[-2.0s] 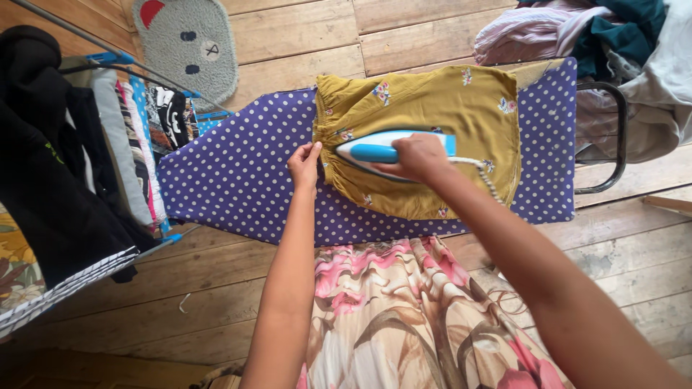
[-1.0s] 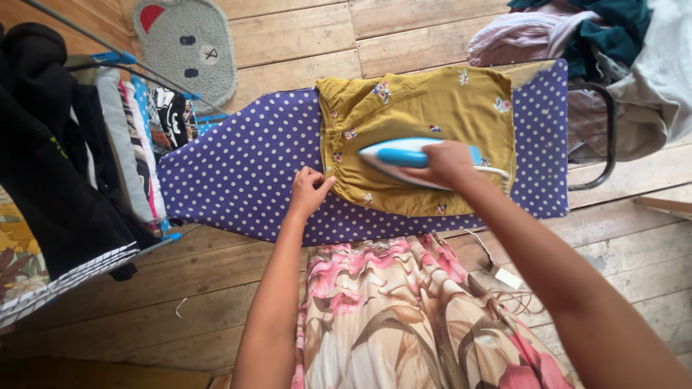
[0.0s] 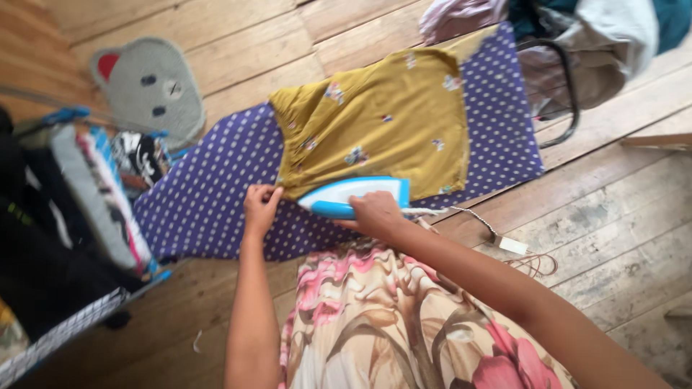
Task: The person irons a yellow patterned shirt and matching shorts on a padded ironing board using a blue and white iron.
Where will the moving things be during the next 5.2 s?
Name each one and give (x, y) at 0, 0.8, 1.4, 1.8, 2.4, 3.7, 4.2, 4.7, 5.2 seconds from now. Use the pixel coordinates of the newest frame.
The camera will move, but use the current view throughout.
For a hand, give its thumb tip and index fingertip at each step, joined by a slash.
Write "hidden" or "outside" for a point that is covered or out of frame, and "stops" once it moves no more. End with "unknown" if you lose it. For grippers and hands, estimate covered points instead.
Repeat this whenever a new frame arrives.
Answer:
blue and white iron: (357, 201) (531, 135) (434, 176) (449, 184) (455, 173) (460, 160) (384, 193) (464, 185) (492, 158)
yellow floral shorts: (373, 132) (380, 130) (365, 137) (364, 135) (364, 135) (364, 135) (364, 135) (364, 135) (354, 137)
left hand: (282, 189)/(277, 190) (325, 187)/(324, 189) (376, 200)/(375, 181) (385, 208)/(377, 167) (385, 203)/(377, 166) (349, 204)/(340, 164) (302, 197)/(305, 173) (296, 203)/(297, 176) (345, 204)/(341, 178)
right hand: (339, 226)/(360, 211) (524, 139)/(543, 156) (432, 177)/(452, 170) (447, 183)/(452, 191) (454, 168)/(467, 173) (443, 173)/(467, 171) (364, 213)/(387, 202) (451, 201)/(472, 190) (474, 172)/(495, 163)

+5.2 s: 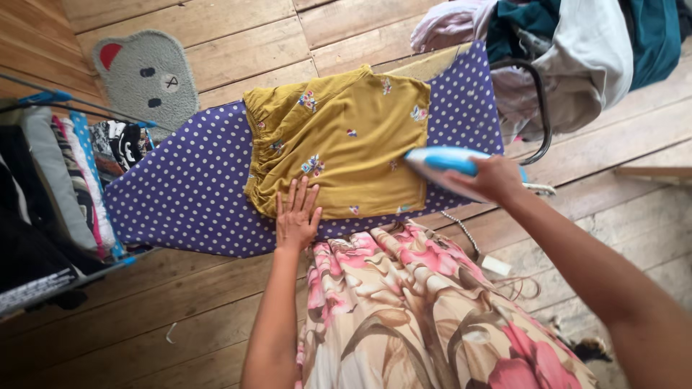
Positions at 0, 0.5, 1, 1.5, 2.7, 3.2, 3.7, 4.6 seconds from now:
blue and white iron: (465, 171) (515, 135) (510, 134) (510, 134) (510, 134) (510, 134) (510, 134) (515, 139)
yellow floral shorts: (335, 145) (327, 155) (328, 159) (346, 162) (320, 164) (344, 169) (362, 160) (358, 153)
left hand: (321, 209)/(317, 183) (395, 213)/(393, 207) (412, 232)/(410, 222) (295, 235)/(286, 211) (221, 148)/(220, 158) (346, 106)/(337, 86) (401, 63)/(398, 46) (408, 227)/(411, 215)
right hand: (447, 184)/(469, 176) (509, 116)/(530, 114) (389, 135)/(393, 132) (442, 172)/(451, 167) (423, 162)/(428, 162) (441, 183)/(450, 179) (445, 169)/(447, 174) (502, 139)/(518, 114)

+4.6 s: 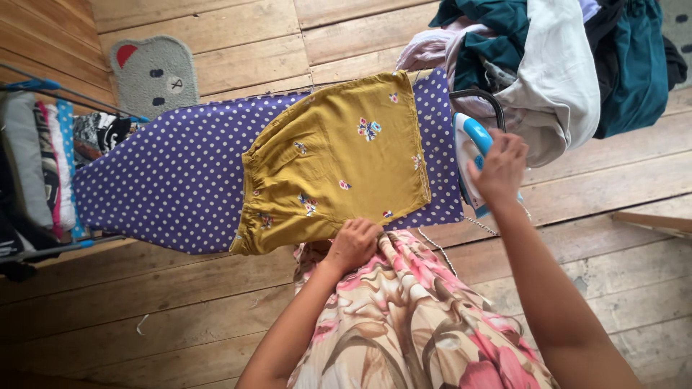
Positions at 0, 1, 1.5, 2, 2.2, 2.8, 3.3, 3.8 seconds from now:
blue and white iron: (482, 162) (431, 186) (428, 168) (416, 159) (398, 201) (397, 210) (376, 210) (307, 205)
yellow floral shorts: (333, 164) (341, 165) (341, 165) (341, 165) (341, 165) (350, 162) (344, 164) (351, 163)
left hand: (374, 241)/(379, 229) (333, 213)/(310, 178) (334, 213)/(311, 178) (333, 213)/(309, 177) (325, 212)/(305, 180) (268, 202)/(257, 205) (257, 203)/(250, 202) (259, 194)/(256, 190)
right hand: (471, 162)/(487, 138) (427, 177)/(435, 182) (425, 153)/(429, 163) (414, 145)/(421, 154) (389, 199)/(405, 189) (388, 233)/(406, 216) (366, 228)/(383, 213) (286, 226)/(313, 217)

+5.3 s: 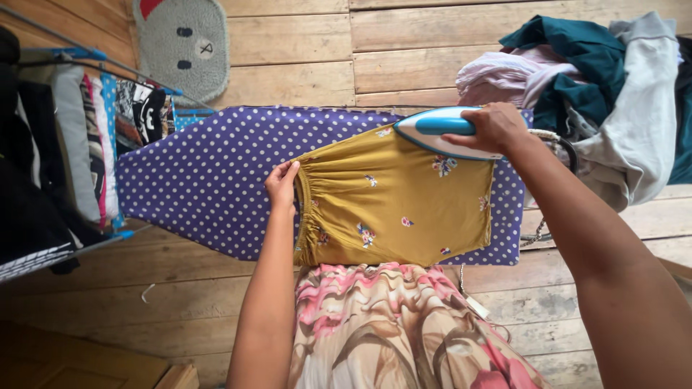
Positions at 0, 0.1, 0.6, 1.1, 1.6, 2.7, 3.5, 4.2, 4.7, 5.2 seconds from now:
blue and white iron: (452, 131) (435, 130) (357, 143) (444, 141) (371, 155) (378, 181) (433, 225) (390, 219) (362, 188) (318, 161)
left hand: (297, 164)/(295, 161) (295, 163)/(294, 162) (297, 162)/(296, 159) (294, 164)/(293, 163) (296, 164)/(294, 162) (296, 179)/(296, 180) (296, 196)/(296, 201) (309, 194)/(295, 193) (304, 176)/(298, 179) (305, 177)/(299, 180)
right hand: (446, 142)/(468, 129) (427, 143)/(452, 130) (340, 161)/(363, 148) (436, 145)/(459, 140) (354, 173)/(380, 161) (360, 196)/(386, 185) (422, 243)/(438, 227) (373, 235)/(393, 219) (354, 180)/(366, 191) (309, 151)/(321, 162)

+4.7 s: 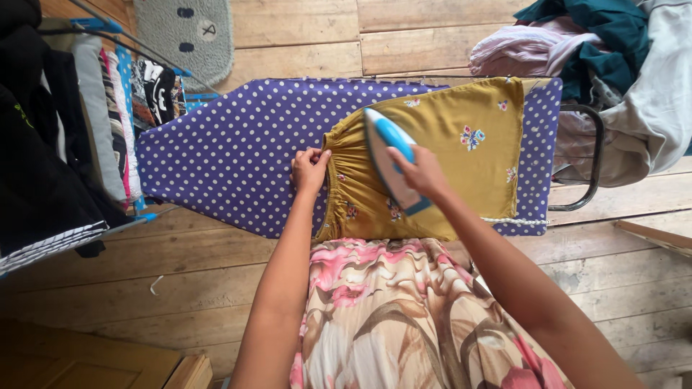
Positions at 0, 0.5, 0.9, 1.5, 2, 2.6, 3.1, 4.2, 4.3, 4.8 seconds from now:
blue and white iron: (397, 160) (352, 133) (355, 148) (408, 136) (421, 131) (451, 137) (422, 153) (419, 119) (409, 140) (528, 175)
yellow floral shorts: (424, 162) (423, 159) (422, 159) (424, 164) (421, 163) (416, 174) (420, 178) (414, 174) (412, 178) (419, 170)
left hand: (330, 153)/(323, 156) (331, 154)/(324, 158) (331, 152)/(325, 157) (331, 152)/(326, 157) (330, 150)/(325, 154) (330, 151)/(322, 156) (320, 158)/(314, 165) (316, 154)/(310, 158) (315, 153)/(310, 159) (324, 152)/(319, 159)
right hand: (391, 151)/(400, 164) (344, 122)/(354, 135) (346, 142)/(359, 152) (399, 135)/(423, 136) (405, 146)/(424, 132) (444, 131)/(472, 138) (405, 163)/(428, 161) (393, 111)/(411, 117) (390, 136)/(405, 140) (540, 162)/(537, 171)

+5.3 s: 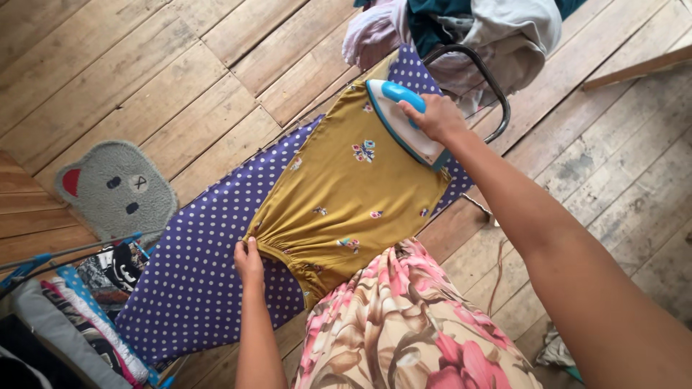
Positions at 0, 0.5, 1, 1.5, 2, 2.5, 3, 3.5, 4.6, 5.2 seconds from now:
blue and white iron: (410, 123) (433, 189) (345, 197) (159, 198) (79, 203) outside (144, 240) (431, 229) (632, 265) (632, 265)
yellow floral shorts: (346, 192) (339, 188) (336, 191) (339, 195) (346, 210) (339, 204) (340, 207) (340, 206) (324, 216) (283, 162)
left hand: (251, 239)/(252, 243) (246, 236)/(250, 239) (246, 235)/(249, 242) (244, 238)/(248, 244) (251, 243)/(251, 247) (248, 243)/(249, 244) (249, 247)/(245, 245) (244, 243)/(238, 244) (192, 256)/(187, 248) (241, 307)/(235, 296)
right hand: (402, 106)/(421, 112) (431, 172)/(449, 173) (376, 171)/(398, 167) (332, 152)/(356, 132) (333, 138)/(349, 116) (275, 207)/(293, 181) (332, 141)/(361, 141) (421, 142)/(443, 143) (367, 65)/(361, 66) (489, 92)/(484, 82)

